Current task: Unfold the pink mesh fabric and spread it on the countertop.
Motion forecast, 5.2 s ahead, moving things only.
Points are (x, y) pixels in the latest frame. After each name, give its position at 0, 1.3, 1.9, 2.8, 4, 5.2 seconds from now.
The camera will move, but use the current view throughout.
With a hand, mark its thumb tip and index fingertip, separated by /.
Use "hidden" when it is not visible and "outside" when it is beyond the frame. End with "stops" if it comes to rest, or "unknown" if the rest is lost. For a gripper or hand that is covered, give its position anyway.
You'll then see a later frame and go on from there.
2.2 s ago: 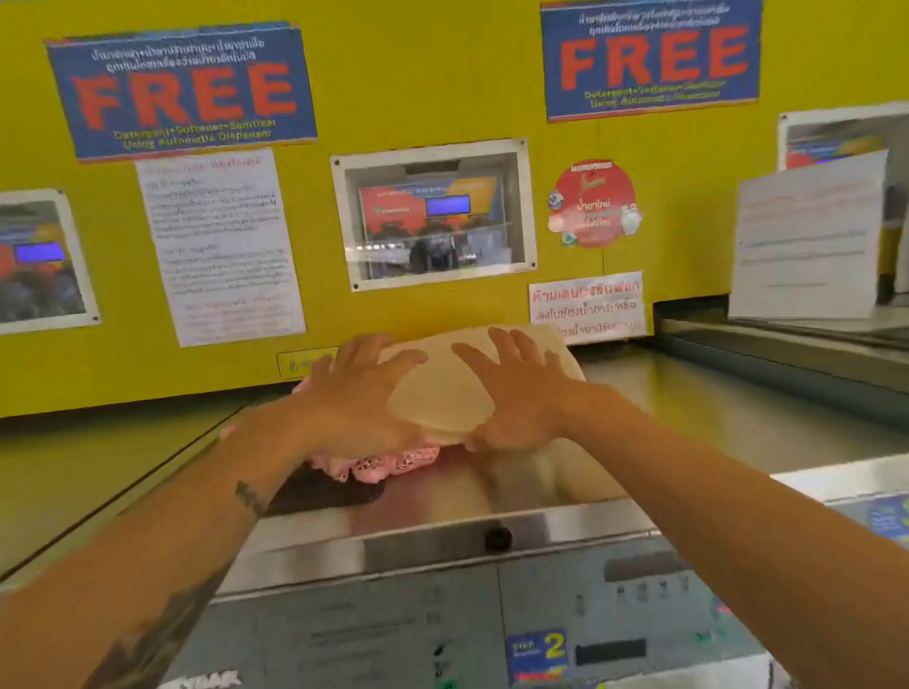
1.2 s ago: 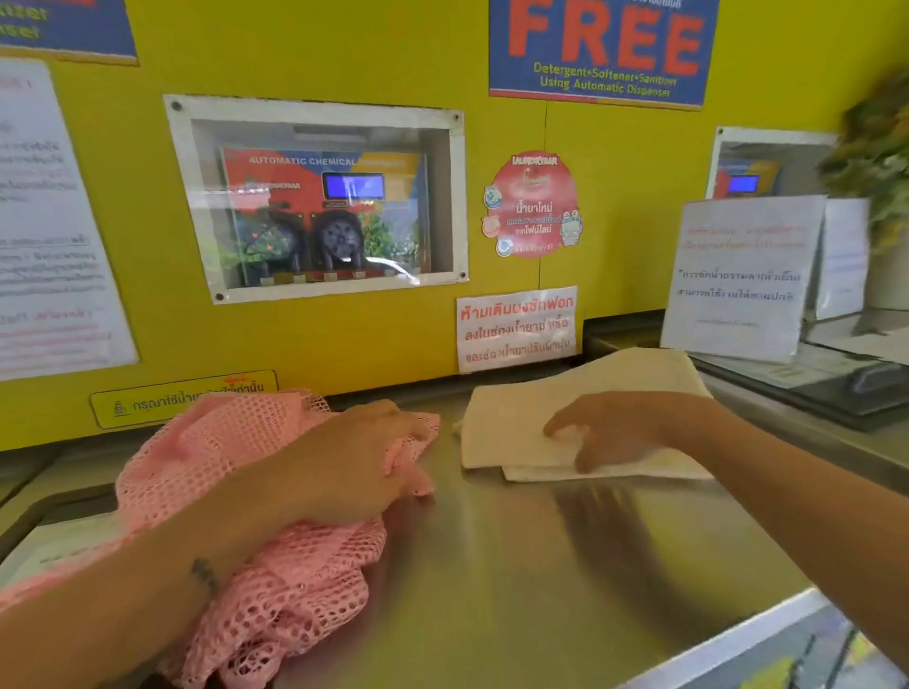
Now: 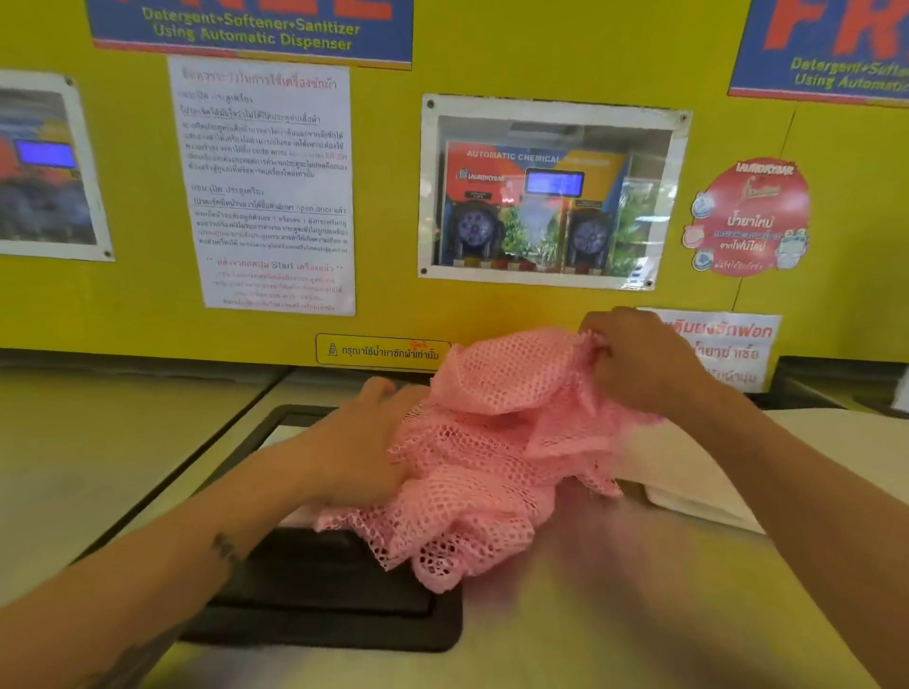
pink mesh laundry bag: (433, 504) (378, 461) (324, 469) (237, 441) (297, 507) (288, 514)
pink mesh laundry bag: (547, 398) (731, 454) (645, 441) stops
left hand: (433, 473)/(444, 393) (434, 401)/(453, 391) (324, 465)/(313, 363) (277, 498)/(278, 474) (166, 446)/(211, 408) (370, 385)/(385, 367)
right hand: (601, 355)/(588, 357) (746, 462)/(755, 445) (382, 426)/(379, 412) (369, 455)/(373, 451) (412, 458)/(402, 455) (334, 434)/(371, 373)

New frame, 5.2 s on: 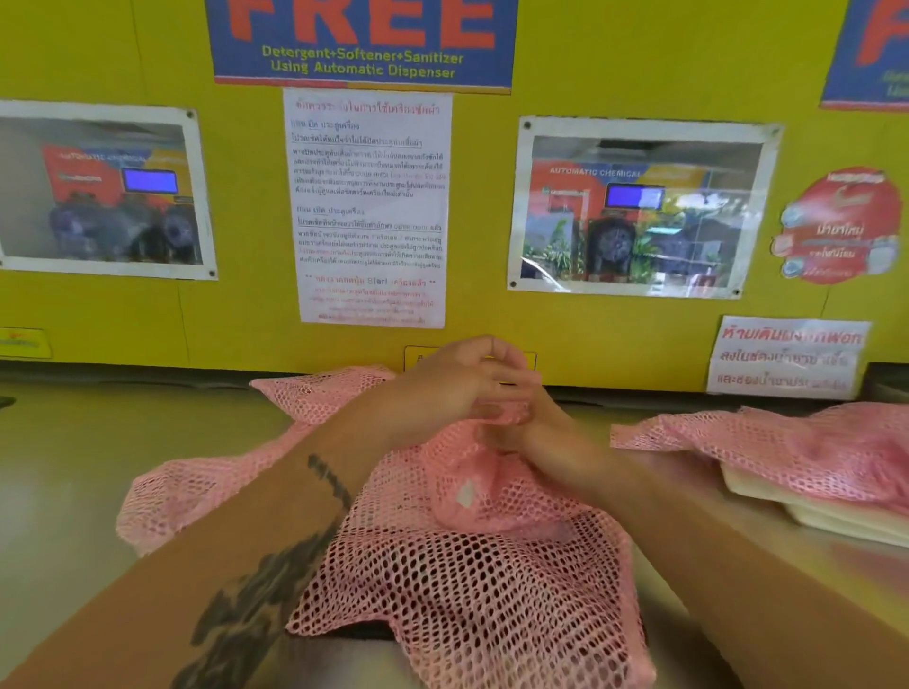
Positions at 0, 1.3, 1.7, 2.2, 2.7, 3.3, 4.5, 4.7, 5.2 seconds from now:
pink mesh laundry bag: (447, 519) (346, 515) (343, 537) (374, 525) (379, 535) (375, 536) (348, 542) (339, 551) (379, 584)
left hand: (513, 392)/(526, 375) (415, 518)/(408, 467) (316, 487)/(339, 473) (385, 485)/(369, 434) (402, 469)/(382, 429) (382, 440)/(365, 416) (319, 435)/(299, 411) (298, 435)/(277, 412) (310, 425)/(297, 408)
right hand: (471, 442)/(488, 382) (543, 456)/(566, 460) (460, 436)/(466, 385) (597, 404)/(619, 399) (534, 430)/(561, 419) (527, 460)/(542, 433) (483, 420)/(513, 408) (493, 455)/(503, 427) (530, 465)/(525, 432)

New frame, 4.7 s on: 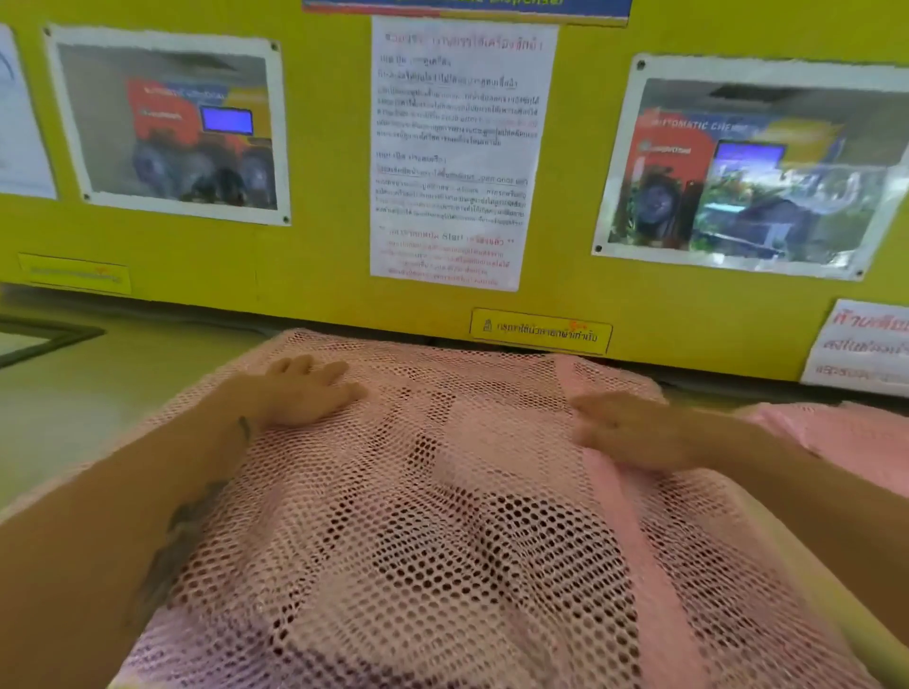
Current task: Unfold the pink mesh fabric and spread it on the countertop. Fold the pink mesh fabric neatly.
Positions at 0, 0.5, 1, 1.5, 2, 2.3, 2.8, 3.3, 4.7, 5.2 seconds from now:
pink mesh laundry bag: (419, 504) (459, 542) (603, 542) stops
pink mesh laundry bag: (838, 438) (838, 438) (838, 438) outside outside outside (840, 510) (875, 518) (642, 521) (503, 437)
left hand: (371, 386)/(344, 362) (381, 378)/(365, 360) (650, 429)/(657, 411) (854, 574)/(745, 487) (851, 462)/(800, 357) (798, 419)/(813, 412) (611, 350)/(630, 350) (721, 431)/(715, 421) (408, 378)/(447, 377) (249, 350)/(274, 324)
right hand: (570, 425)/(574, 398) (611, 439)/(600, 405) (767, 441)/(732, 383) outside (878, 364)/(824, 350) (902, 446)/(845, 429) (853, 454)/(799, 417) (813, 429)/(807, 431) (537, 397)/(520, 394) (456, 270)/(455, 275)

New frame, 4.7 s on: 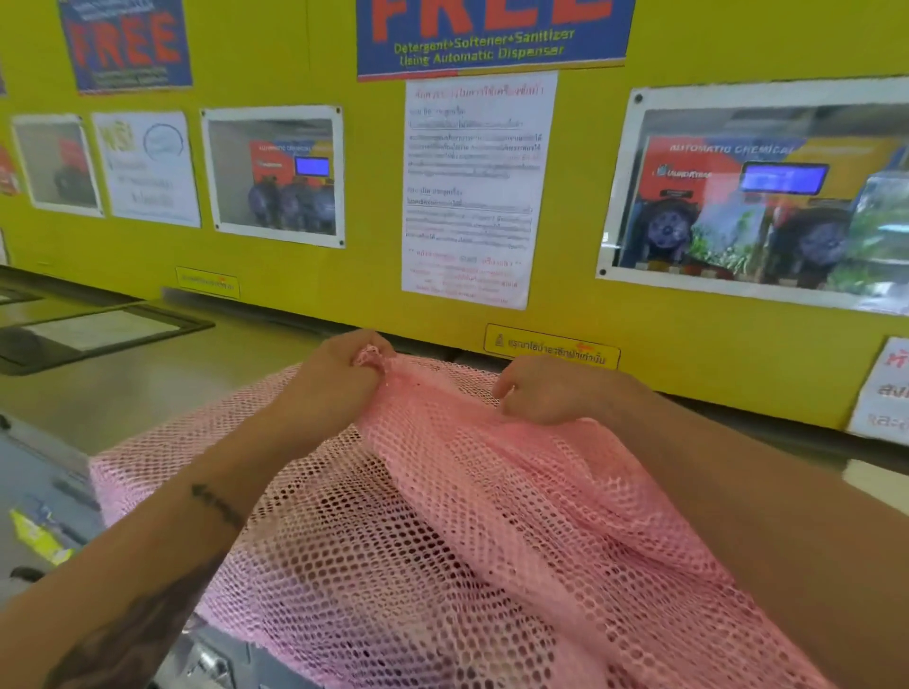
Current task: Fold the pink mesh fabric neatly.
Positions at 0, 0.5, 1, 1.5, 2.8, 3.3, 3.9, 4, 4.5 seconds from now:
pink mesh laundry bag: (540, 519) (429, 425) (393, 481) (456, 522) (513, 499) (517, 487) (522, 489) (518, 492) (512, 486)
left hand: (375, 371)/(402, 373) (263, 338)/(281, 320) (231, 364)/(258, 346) (500, 442)/(529, 412) (558, 421)/(569, 400) (573, 436)/(562, 434) (552, 380)/(556, 360) (560, 419)/(564, 381) (517, 353)/(529, 332)
right hand: (506, 406)/(501, 404) (450, 289)/(453, 294) (421, 361)/(415, 349) (621, 436)/(607, 408) (677, 399)/(653, 394) (613, 422)/(630, 433) (689, 393)/(687, 373) (691, 411)/(697, 387) (685, 450)/(689, 457)

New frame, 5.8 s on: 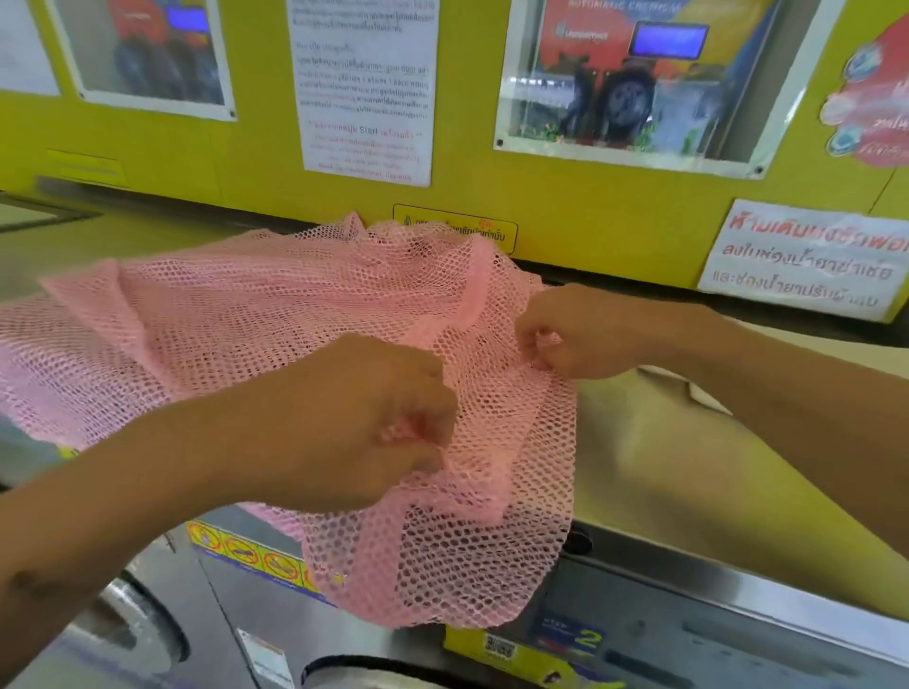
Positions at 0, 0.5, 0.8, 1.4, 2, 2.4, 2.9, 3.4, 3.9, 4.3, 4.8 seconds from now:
pink mesh laundry bag: (327, 334) (328, 367) (331, 383) (328, 361) (291, 353) (274, 321) (267, 356) (303, 374) (359, 395) (359, 395) (295, 378)
left hand: (456, 468)/(443, 461) (505, 412)/(511, 401) (466, 398)/(478, 389) (246, 249)/(251, 252) (144, 281)/(171, 260) (96, 274)/(121, 260) outside/(28, 287) (86, 279)/(115, 255) (87, 296)/(127, 277) (268, 280)/(288, 271) (504, 392)/(481, 352)
right hand: (539, 363)/(527, 363) (551, 350)/(520, 322) (547, 336)/(527, 343) (420, 272)/(401, 266) (336, 234)/(339, 244) (266, 155)/(252, 159) (242, 227)/(246, 231) (215, 250)/(228, 242) (265, 269)/(277, 250) (424, 279)/(417, 261) (522, 318)/(477, 312)

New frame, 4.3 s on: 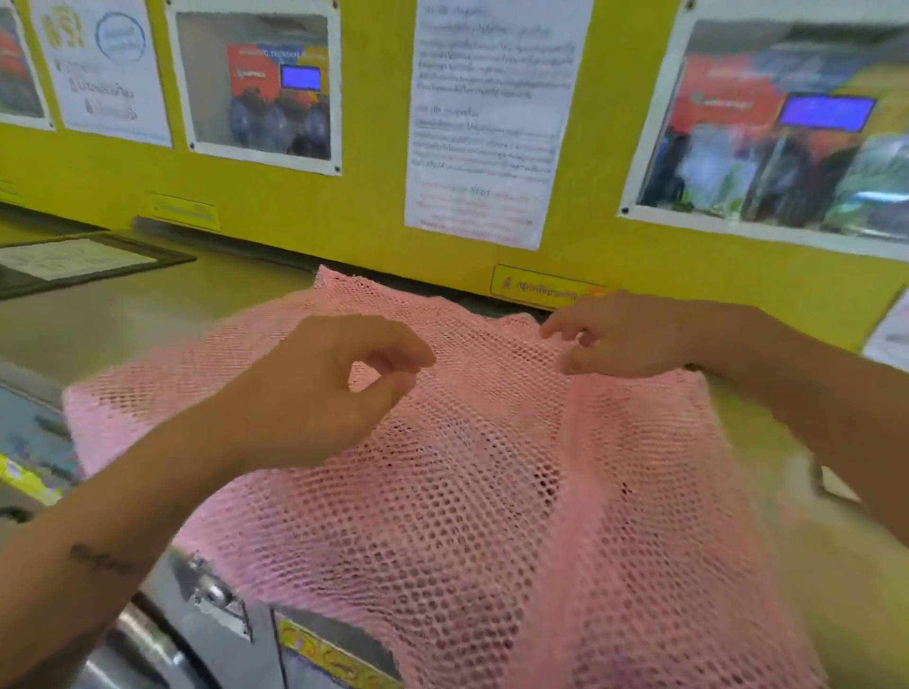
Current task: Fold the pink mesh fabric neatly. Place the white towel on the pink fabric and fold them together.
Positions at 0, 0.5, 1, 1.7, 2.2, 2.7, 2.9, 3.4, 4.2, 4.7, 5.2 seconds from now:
white folded towel: (838, 486) (838, 486) (838, 486) (838, 486) (838, 486) (838, 486) (838, 486) (838, 486) (838, 486) (838, 486) outside
pink mesh laundry bag: (440, 469) (384, 443) (415, 438) (424, 455) (385, 421) (280, 419) (287, 430) (295, 409) (254, 393) (541, 348) (541, 348)
left hand: (423, 378)/(447, 370) (745, 559)/(674, 481) (858, 617)/(793, 511) (756, 509)/(781, 447) (314, 360)/(363, 319) (113, 311)/(159, 287) (126, 326)/(157, 297) (241, 342)/(258, 317) (294, 297)/(316, 274) (787, 402)/(829, 389) outside
right hand: (558, 364)/(540, 338) (670, 415)/(611, 400) (731, 414)/(700, 405) (691, 349)/(696, 352) (500, 244)/(478, 238) (330, 234)/(325, 238) (305, 275)/(299, 261) (367, 265)/(362, 251) (407, 305)/(405, 278) (856, 370)/(813, 334) outside

